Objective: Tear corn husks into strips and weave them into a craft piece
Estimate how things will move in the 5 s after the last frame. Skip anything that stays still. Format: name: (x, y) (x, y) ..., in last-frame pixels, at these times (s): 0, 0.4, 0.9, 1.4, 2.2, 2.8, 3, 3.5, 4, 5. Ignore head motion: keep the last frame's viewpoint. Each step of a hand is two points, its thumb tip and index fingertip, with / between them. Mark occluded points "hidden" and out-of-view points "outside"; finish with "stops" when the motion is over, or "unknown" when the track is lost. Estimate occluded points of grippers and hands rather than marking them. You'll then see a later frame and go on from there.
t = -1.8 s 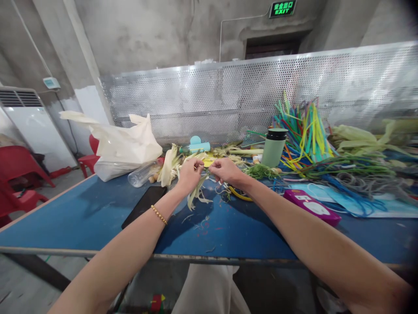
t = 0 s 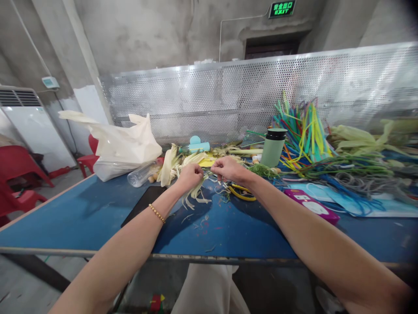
left hand: (200, 176)/(202, 178) (198, 177)/(201, 177) (210, 174)/(211, 179) (199, 176)/(203, 180) (201, 174)/(204, 176) (209, 177)/(206, 178) (206, 173)/(203, 173) (199, 166)/(197, 167) (213, 169)/(212, 173) (202, 164)/(200, 166)
right hand: (212, 172)/(215, 175) (215, 170)/(217, 174) (214, 170)/(214, 175) (214, 171)/(214, 176) (213, 169)/(212, 174) (212, 168)/(210, 171) (211, 171)/(211, 175) (214, 174)/(220, 179) (207, 164)/(215, 168) (239, 188)/(236, 185)

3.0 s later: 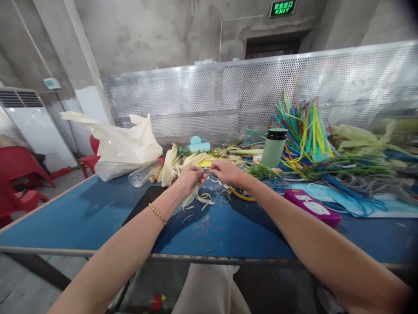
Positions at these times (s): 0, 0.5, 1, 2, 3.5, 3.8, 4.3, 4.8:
pale corn husk strips: (195, 189) (190, 187) (203, 186) (195, 181) (189, 175) (191, 177) stops
scissors with yellow and red handles: (240, 194) (240, 194) (240, 194) (241, 190) (215, 179) (214, 179) (210, 178) (209, 177)
left hand: (207, 173)/(204, 173) (199, 166)/(198, 168) (213, 169)/(213, 174) (203, 164)/(201, 166) (190, 163)/(190, 162) stops
right hand: (211, 172)/(211, 175) (215, 174)/(221, 179) (208, 164)/(216, 169) (240, 188)/(236, 185) (202, 167)/(215, 183) (199, 171)/(212, 185) (196, 176)/(208, 180) (195, 177)/(208, 181)

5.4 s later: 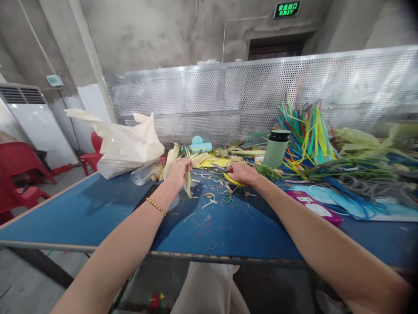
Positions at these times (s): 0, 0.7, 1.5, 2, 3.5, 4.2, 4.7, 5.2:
pale corn husk strips: (188, 177) (190, 180) (192, 180) (187, 172) (182, 170) (186, 177) (198, 187) (192, 181)
scissors with yellow and red handles: (231, 177) (242, 175) (248, 185) stops
left hand: (192, 161)/(191, 162) (198, 162)/(195, 163) (200, 162)/(197, 163) (193, 155)/(190, 155) (190, 148)/(186, 150) (197, 159)/(195, 160) (209, 177)/(207, 178) (201, 167)/(198, 167)
right hand: (228, 176)/(229, 173) (240, 173)/(239, 169) (224, 196)/(229, 194) (210, 185)/(209, 185) (202, 189)/(195, 191) (220, 179)/(210, 178) (224, 182)/(215, 184) (225, 174)/(214, 172)

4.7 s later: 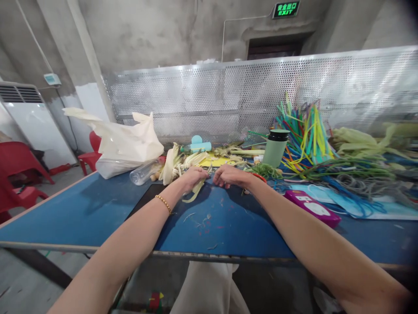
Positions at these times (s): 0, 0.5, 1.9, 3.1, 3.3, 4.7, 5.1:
pale corn husk strips: (197, 187) (192, 180) (215, 169) (211, 154) stops
left hand: (209, 176)/(207, 177) (201, 167)/(198, 167) (215, 169)/(215, 175) (212, 168)/(210, 174) (214, 169)/(212, 174) (210, 164)/(212, 167) (209, 163)/(211, 166)
right hand: (224, 182)/(215, 183) (224, 173)/(214, 172) (220, 159)/(219, 164) (208, 163)/(211, 167) (210, 160)/(213, 165) (212, 162)/(219, 167) (218, 159)/(217, 161)

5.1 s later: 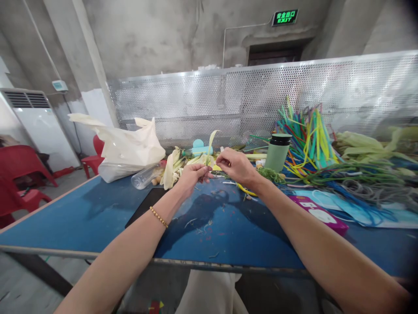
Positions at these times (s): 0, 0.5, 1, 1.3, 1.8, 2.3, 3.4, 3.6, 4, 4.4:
pale corn husk strips: (210, 157) (204, 154) (211, 159) (219, 164) (218, 162) (217, 166) (215, 173) (213, 180) (210, 185) (211, 178)
right hand: (220, 163)/(218, 165) (217, 167)/(213, 170) (220, 162)/(219, 165) (220, 157)/(220, 160) (217, 160)/(220, 168) (217, 163)/(216, 165) (209, 173)/(207, 173) (206, 179)/(203, 179) (207, 179)/(206, 184) (223, 156)/(220, 161)

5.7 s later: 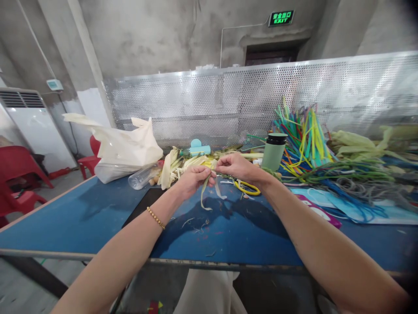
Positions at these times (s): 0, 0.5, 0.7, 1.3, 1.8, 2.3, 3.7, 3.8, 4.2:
pale corn husk strips: (211, 180) (213, 181) (214, 180) (215, 180) (215, 180) (215, 182) (217, 187) stops
left hand: (213, 170)/(215, 177) (216, 174)/(217, 181) (216, 173)/(216, 180) (213, 172)/(210, 176) (212, 173)/(211, 173) (212, 174)/(212, 174) (216, 183)/(213, 186) stops
right hand: (214, 169)/(217, 174) (217, 160)/(215, 163) (216, 158)/(214, 159) (215, 167)/(217, 170) (216, 167)/(218, 170) (218, 172)/(219, 175) (215, 177)/(214, 178) stops

